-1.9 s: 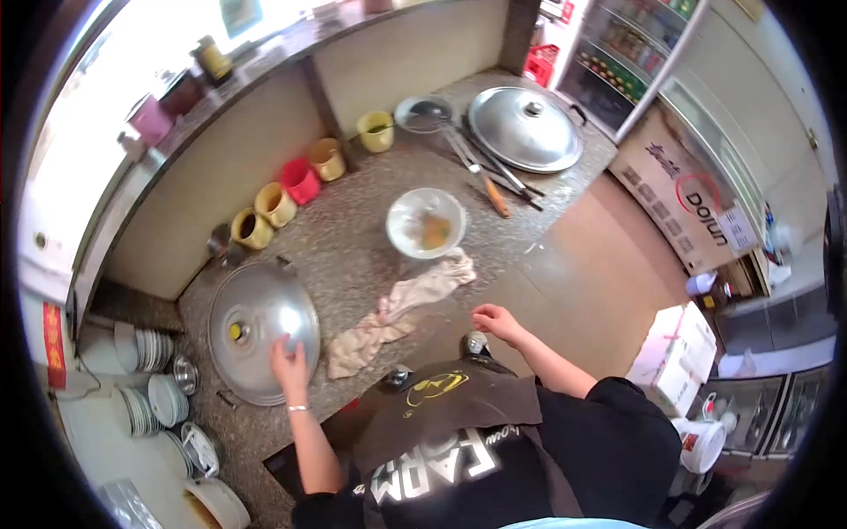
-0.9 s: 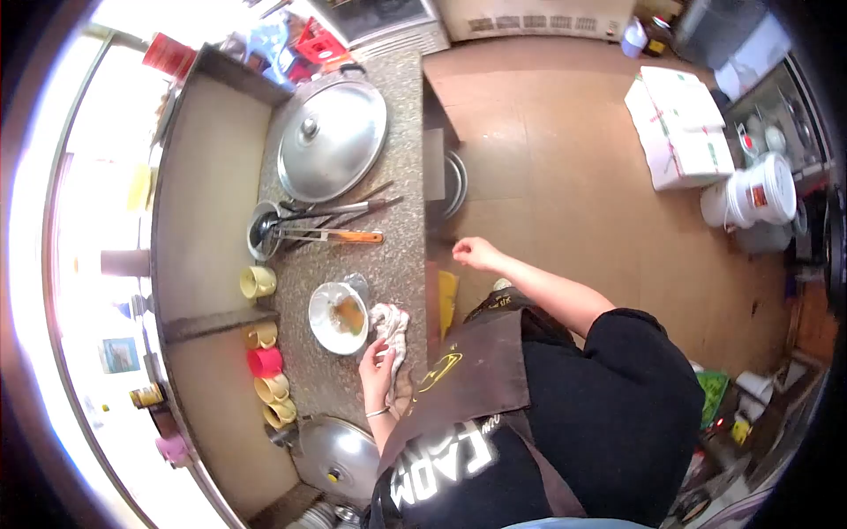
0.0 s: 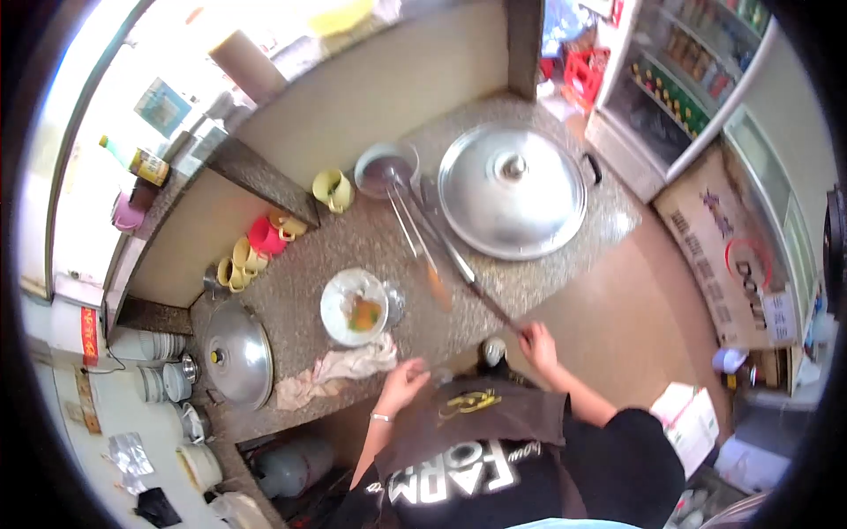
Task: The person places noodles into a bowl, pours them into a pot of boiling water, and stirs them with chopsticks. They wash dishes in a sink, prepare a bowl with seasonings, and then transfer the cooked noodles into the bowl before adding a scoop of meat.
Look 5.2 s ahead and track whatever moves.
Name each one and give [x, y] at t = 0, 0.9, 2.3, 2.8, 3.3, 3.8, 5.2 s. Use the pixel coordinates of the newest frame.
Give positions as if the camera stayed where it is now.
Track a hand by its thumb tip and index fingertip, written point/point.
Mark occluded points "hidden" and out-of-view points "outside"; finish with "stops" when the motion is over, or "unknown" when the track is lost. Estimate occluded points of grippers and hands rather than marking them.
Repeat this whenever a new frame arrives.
large steel pot lid with silver knob: [512, 189] [512, 189] [354, 264] [339, 347] [405, 274] [521, 181] [576, 174]
pair of long dark chopsticks: [487, 299] [664, 276] [607, 189] [536, 178] [593, 193] [672, 211] [707, 175]
left hand: [427, 376]/[421, 363] [468, 336]/[465, 322] [331, 258]/[316, 243] [304, 346]/[293, 332] [379, 264]/[367, 247] [528, 165]/[522, 155] [475, 330]/[463, 329]
right hand: [522, 337]/[527, 332] [733, 292]/[733, 289] [605, 183]/[599, 185] [542, 183]/[539, 179] [613, 190]/[606, 189] [702, 225]/[694, 224] [740, 153]/[716, 152]

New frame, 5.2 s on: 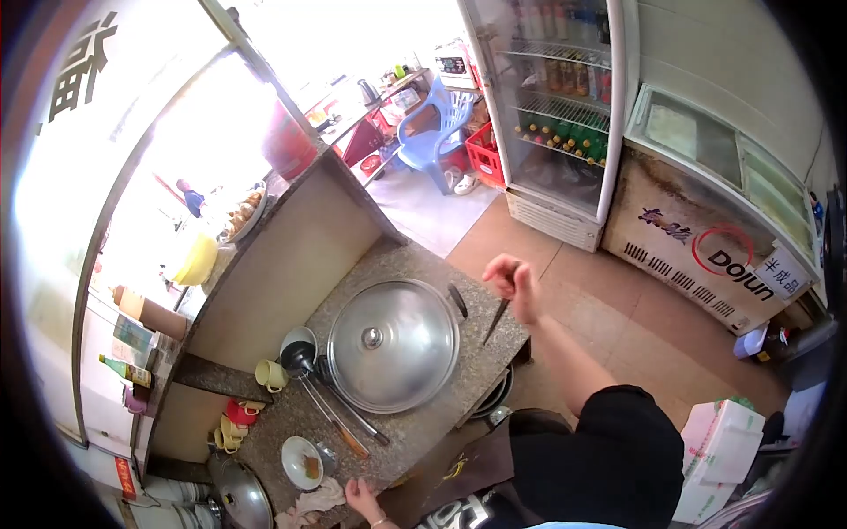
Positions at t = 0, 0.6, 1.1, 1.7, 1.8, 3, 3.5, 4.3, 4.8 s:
pair of long dark chopsticks: [500, 309] [502, 299] [504, 291] [491, 301] [489, 305] [504, 311] [507, 301] stops
left hand: [359, 479]/[354, 478] [485, 516]/[484, 516] [510, 444]/[507, 444] [561, 489]/[562, 490] [561, 485]/[562, 486] [548, 463]/[546, 463] stops
right hand: [523, 266]/[490, 283] [477, 282]/[466, 310] [474, 239]/[468, 280] [468, 254]/[463, 293] [464, 263]/[461, 301] [485, 275]/[476, 312] [489, 261]/[479, 301] [479, 260]/[474, 298] [476, 268]/[474, 304]

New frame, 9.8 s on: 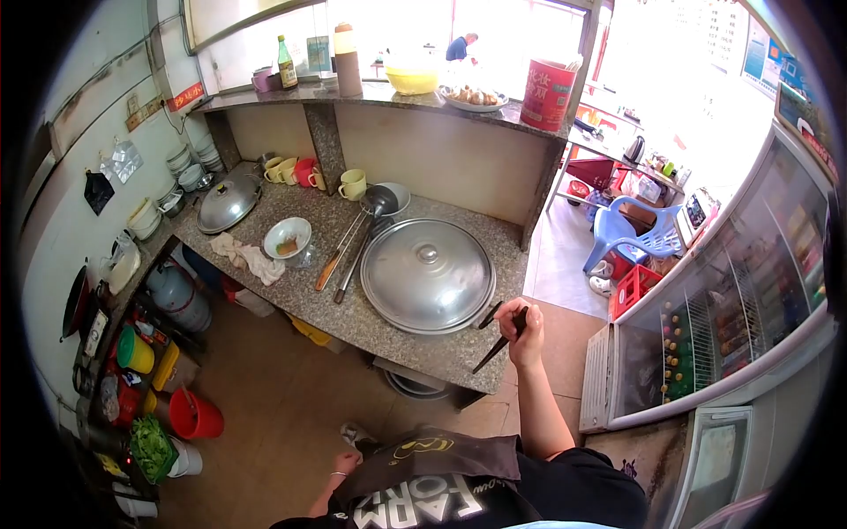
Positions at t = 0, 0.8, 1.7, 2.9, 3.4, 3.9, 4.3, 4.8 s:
pair of long dark chopsticks: [502, 341] [503, 340] [500, 348] [201, 368] [169, 288] [157, 226] [160, 217] [155, 216]
left hand: [358, 454]/[357, 455] [360, 454]/[358, 456] [359, 458]/[355, 459] [249, 479]/[251, 481] [224, 449]/[229, 451] [193, 390]/[196, 393] [175, 365]/[176, 365] [160, 310]/[162, 311]
right hand: [537, 305]/[500, 318] [538, 305]/[501, 316] [539, 312]/[502, 322] [194, 339]/[207, 350] [169, 261]/[172, 273] [159, 202]/[161, 210] [163, 193]/[163, 201] [155, 191]/[158, 199]

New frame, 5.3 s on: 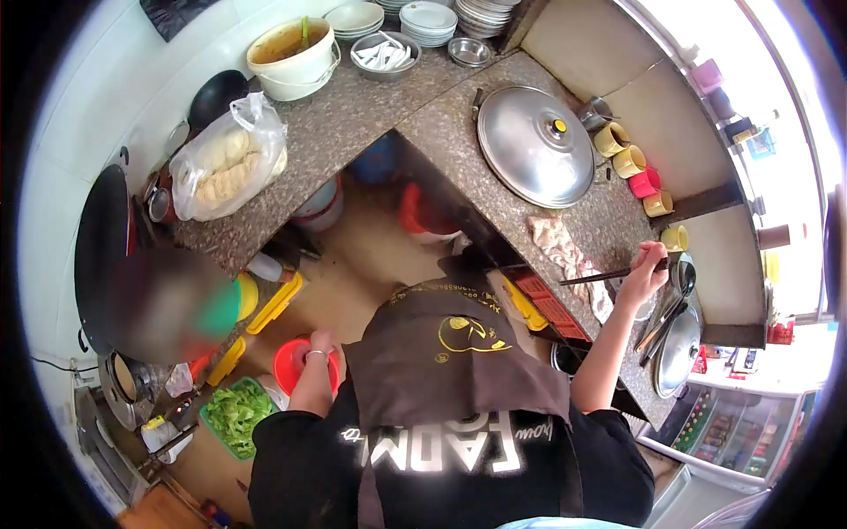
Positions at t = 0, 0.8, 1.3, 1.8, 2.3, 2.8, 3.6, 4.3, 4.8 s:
pair of long dark chopsticks: [613, 274] [585, 248] [632, 236] [563, 197] [564, 126] [574, 140] [614, 203] [600, 200] [597, 197]
left hand: [336, 333]/[334, 334] [364, 307]/[364, 309] [355, 322]/[355, 322] [373, 298]/[374, 301] [377, 298]/[376, 300] [376, 287]/[374, 289] [353, 315]/[352, 316] [366, 299]/[365, 301] [369, 299]/[367, 301]
right hand: [663, 245]/[645, 249] [642, 316]/[618, 331] [721, 284]/[679, 321] [647, 218]/[631, 243] [625, 134]/[595, 141] [632, 164]/[614, 153] [674, 192]/[652, 193] [665, 193]/[646, 195] [670, 185]/[650, 187]

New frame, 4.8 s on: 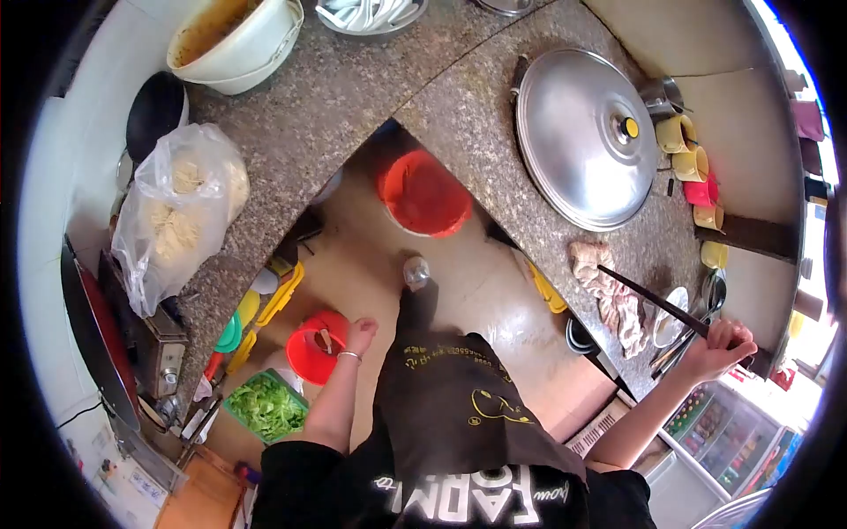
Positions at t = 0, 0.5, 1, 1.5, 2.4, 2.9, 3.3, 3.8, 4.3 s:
pair of long dark chopsticks: [672, 311] [681, 321] [691, 360] [697, 442] [624, 516] [632, 520] [632, 519] [639, 512] [656, 500]
left hand: [376, 324]/[375, 323] [377, 331]/[376, 330] [378, 320]/[376, 322] [438, 356]/[434, 354] [554, 361]/[553, 359] [563, 349]/[558, 345] [591, 381]/[587, 377] [702, 525]/[700, 525] [700, 523]/[697, 523]
right hand: [754, 353]/[734, 333] [755, 349]/[739, 332] [739, 368]/[724, 365] [708, 487]/[710, 476] outside outside/[638, 527] [642, 520]/[641, 516] [653, 509]/[651, 506] [671, 494]/[668, 492]

